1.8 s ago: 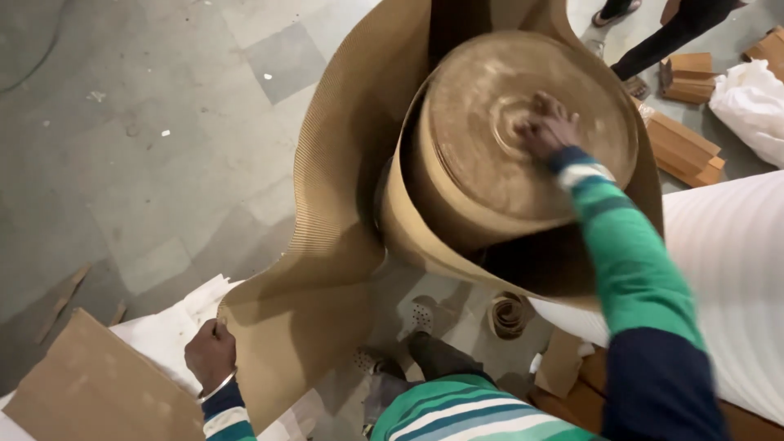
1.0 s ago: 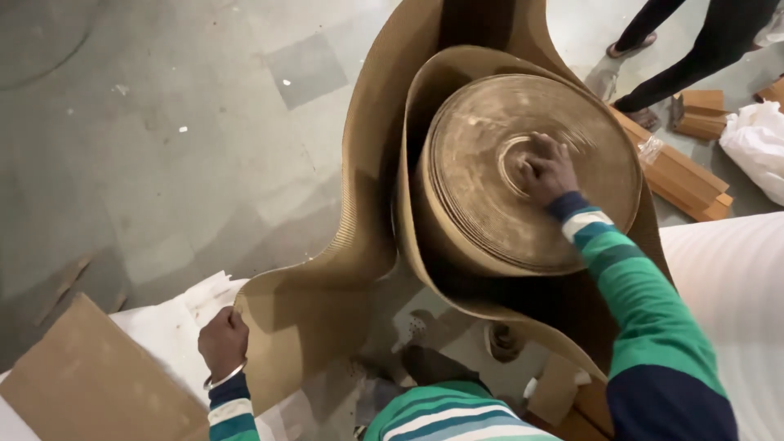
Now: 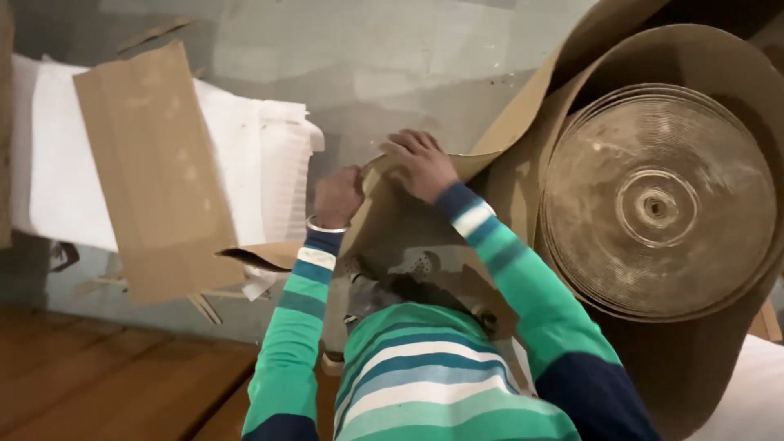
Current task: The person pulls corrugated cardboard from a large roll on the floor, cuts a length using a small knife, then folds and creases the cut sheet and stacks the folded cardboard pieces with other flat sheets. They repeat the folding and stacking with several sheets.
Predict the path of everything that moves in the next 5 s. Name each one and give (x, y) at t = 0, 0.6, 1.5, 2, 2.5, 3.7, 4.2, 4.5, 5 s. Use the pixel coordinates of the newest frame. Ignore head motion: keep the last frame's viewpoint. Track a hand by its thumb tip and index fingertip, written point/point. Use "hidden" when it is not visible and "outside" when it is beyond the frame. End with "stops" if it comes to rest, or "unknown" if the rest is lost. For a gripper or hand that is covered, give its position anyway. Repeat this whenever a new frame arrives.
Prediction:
long corrugated cardboard sheet: (382, 190) (373, 200) (372, 208) (386, 217) (404, 242) (311, 255) (310, 263) (330, 247) (304, 269)
left hand: (359, 174)/(359, 172) (359, 179)/(355, 185) (361, 174)/(361, 184) (363, 172)/(374, 174) (366, 189)/(368, 182) (253, 327)/(250, 319) (250, 327)/(249, 317) (262, 323)/(260, 321) (254, 330)/(255, 320)
right hand: (394, 174)/(384, 146) (366, 170)/(369, 166) (364, 175)/(362, 168) (375, 174)/(367, 167) (368, 194)/(359, 179) (367, 192)/(358, 190) (383, 205)/(353, 189) (264, 321)/(237, 316) (325, 251)/(312, 254)

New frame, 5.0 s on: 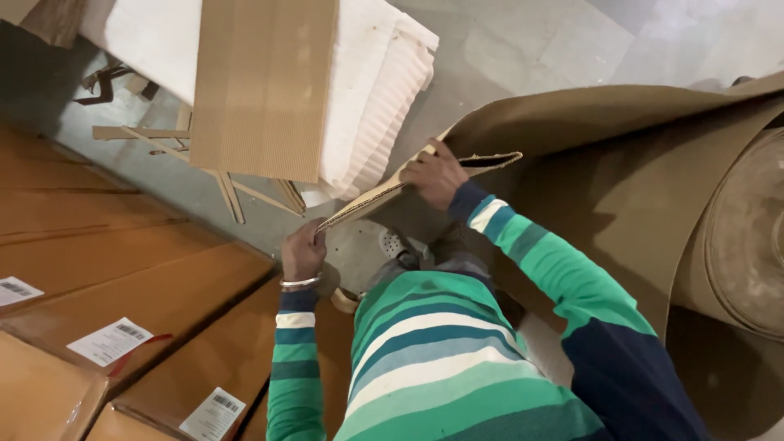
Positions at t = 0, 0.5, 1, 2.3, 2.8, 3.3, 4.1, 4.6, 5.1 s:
long corrugated cardboard sheet: (392, 190) (397, 181) (417, 173) (434, 179) (442, 176) (439, 191) (448, 215) (433, 225) (444, 218)
left hand: (322, 228)/(325, 219) (317, 225)/(318, 216) (351, 213)/(325, 167) (446, 146)/(439, 145) (458, 128)/(443, 140) (450, 135)/(453, 140) (402, 155)/(398, 138) (419, 155)/(419, 145) (417, 141)/(417, 133)
right hand: (418, 181)/(404, 179) (478, 147)/(468, 140) (475, 147)/(468, 139) (473, 140)/(473, 133) (467, 121)/(470, 121) (447, 123)/(457, 120) (419, 151)/(419, 151) (418, 150)/(420, 146) (422, 136)/(414, 129)

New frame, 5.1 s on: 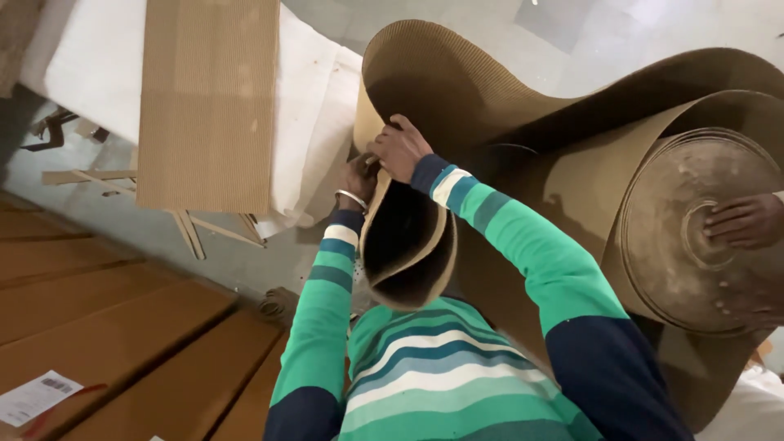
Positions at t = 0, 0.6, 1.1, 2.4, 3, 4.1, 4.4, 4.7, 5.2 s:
long corrugated cardboard sheet: (408, 239) (411, 250) (413, 215) (418, 274) (400, 255) (422, 221) (394, 240) (399, 235) (385, 230)
left hand: (378, 164)/(378, 157) (359, 185)/(354, 181) (353, 176)/(348, 171) (349, 278)/(348, 268) (309, 301)/(302, 296) (320, 296)/(315, 290) (322, 293)/(316, 285) (326, 291)/(322, 282) (306, 279)/(301, 272)
right hand: (381, 160)/(372, 153) (355, 175)/(355, 177) (411, 253)/(408, 234) (340, 269)/(317, 274) (335, 312)/(316, 284) (375, 250)/(370, 252) (422, 217)/(409, 218) (450, 208)/(448, 203) (455, 194)/(458, 189)

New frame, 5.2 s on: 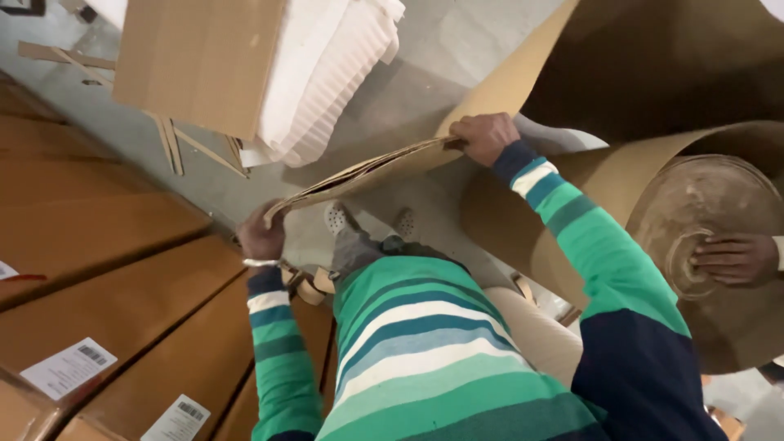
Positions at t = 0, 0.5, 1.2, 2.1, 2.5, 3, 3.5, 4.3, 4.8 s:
long corrugated cardboard sheet: (374, 172) (350, 175) (332, 177) (315, 177) (313, 184) (312, 182) (314, 179) (307, 185) (307, 186)
left hand: (285, 211)/(281, 202) (253, 219)/(250, 211) (395, 137)/(398, 134) (398, 139)/(402, 129) (402, 136)/(397, 136) (399, 139)/(395, 136) (396, 144)/(399, 134) (392, 148)/(395, 141) (397, 153)/(399, 146)
right hand: (451, 145)/(456, 140) (429, 145)/(415, 137) (420, 143)/(416, 131) (421, 143)/(415, 135) (425, 138)/(424, 129) (429, 134)/(430, 128) (429, 153)/(428, 119) (431, 154)/(421, 141) (435, 154)/(430, 144)

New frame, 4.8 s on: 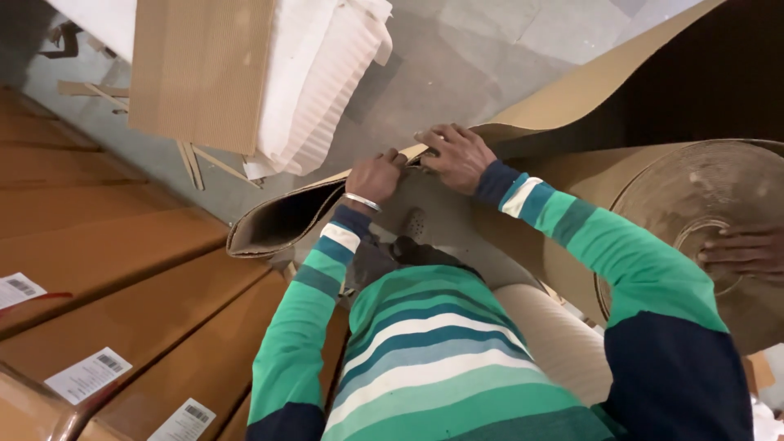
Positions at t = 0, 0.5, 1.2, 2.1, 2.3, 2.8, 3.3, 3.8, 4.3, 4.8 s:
long corrugated cardboard sheet: (312, 211) (310, 216) (306, 212) (385, 194) (397, 219) (433, 229) (433, 213) (400, 165) (373, 181) (341, 199)
left hand: (400, 170)/(401, 163) (397, 166)/(398, 161) (391, 164)/(394, 161) (395, 103)/(386, 121) (388, 96)/(386, 117) (381, 184)/(359, 153) (351, 175)/(358, 163) (316, 206)/(317, 198) (301, 235)/(301, 220) (427, 165)/(423, 125)
right hand: (436, 171)/(430, 161) (436, 165)/(423, 155) (429, 153)/(421, 144) (399, 127)/(399, 115) (388, 130)/(384, 111) (386, 177)/(394, 170) (385, 185)/(366, 165) (425, 153)/(415, 144) (463, 137)/(454, 131) (452, 154)/(443, 149)

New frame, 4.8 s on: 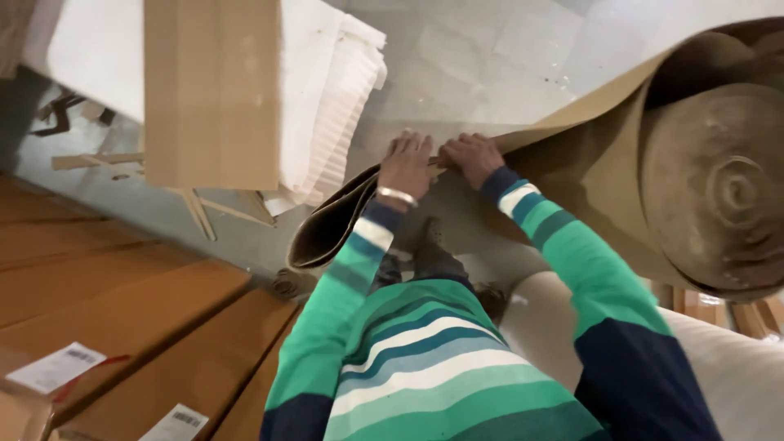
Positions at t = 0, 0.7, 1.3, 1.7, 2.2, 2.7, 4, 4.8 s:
long corrugated cardboard sheet: (355, 214) (336, 213) (329, 226) (375, 213) (424, 232) (435, 184) (360, 203) (326, 216)
left hand: (433, 173)/(425, 137) (433, 163)/(421, 163) (398, 152)/(393, 157) (383, 158)/(381, 155) (344, 190)/(318, 180) (335, 206)/(328, 195) (293, 252)/(289, 239) (404, 165)/(403, 165)
right hand: (454, 161)/(446, 157) (446, 158)/(436, 148) (407, 138)/(417, 132) (363, 140)/(382, 133) (341, 193)/(333, 195) (368, 193)/(352, 183) (450, 160)/(441, 152) (425, 169)/(416, 148)

